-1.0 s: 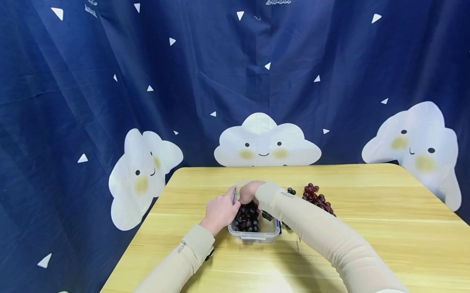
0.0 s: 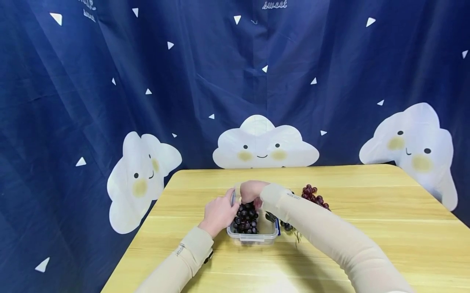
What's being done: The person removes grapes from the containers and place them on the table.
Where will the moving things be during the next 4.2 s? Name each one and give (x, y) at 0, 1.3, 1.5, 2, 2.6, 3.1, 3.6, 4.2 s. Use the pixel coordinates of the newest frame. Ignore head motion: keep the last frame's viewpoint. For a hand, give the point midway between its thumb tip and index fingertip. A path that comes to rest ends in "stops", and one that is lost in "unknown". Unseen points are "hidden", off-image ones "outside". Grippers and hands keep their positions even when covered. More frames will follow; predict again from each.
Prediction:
dark purple grape bunch: (246, 218) (250, 217) (251, 216) (259, 214) (261, 206) (261, 198) (264, 191) (275, 184)
right hand: (245, 203) (249, 197) (249, 196) (256, 192) (260, 183) (258, 175) (261, 167) (275, 161)

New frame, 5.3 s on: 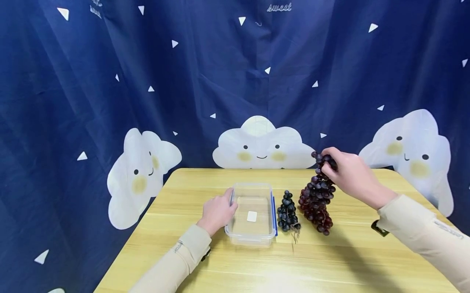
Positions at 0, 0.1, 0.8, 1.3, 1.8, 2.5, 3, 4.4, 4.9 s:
dark purple grape bunch: (321, 184) (326, 184) (350, 196) (354, 206) (352, 207) (347, 204) (345, 201) (341, 202) (340, 204)
right hand: (324, 159) (329, 159) (353, 170) (358, 181) (357, 184) (350, 179) (343, 175) (333, 179) (329, 187)

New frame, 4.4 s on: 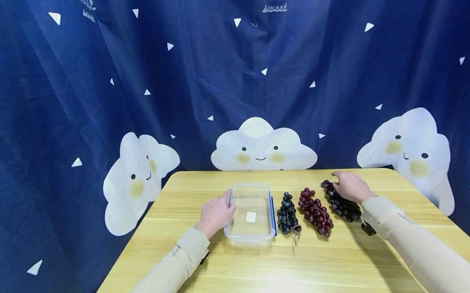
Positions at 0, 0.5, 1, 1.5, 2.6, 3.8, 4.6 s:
right hand: (333, 179) (329, 188) (329, 198) (332, 200) (335, 206) (332, 201) (289, 217)

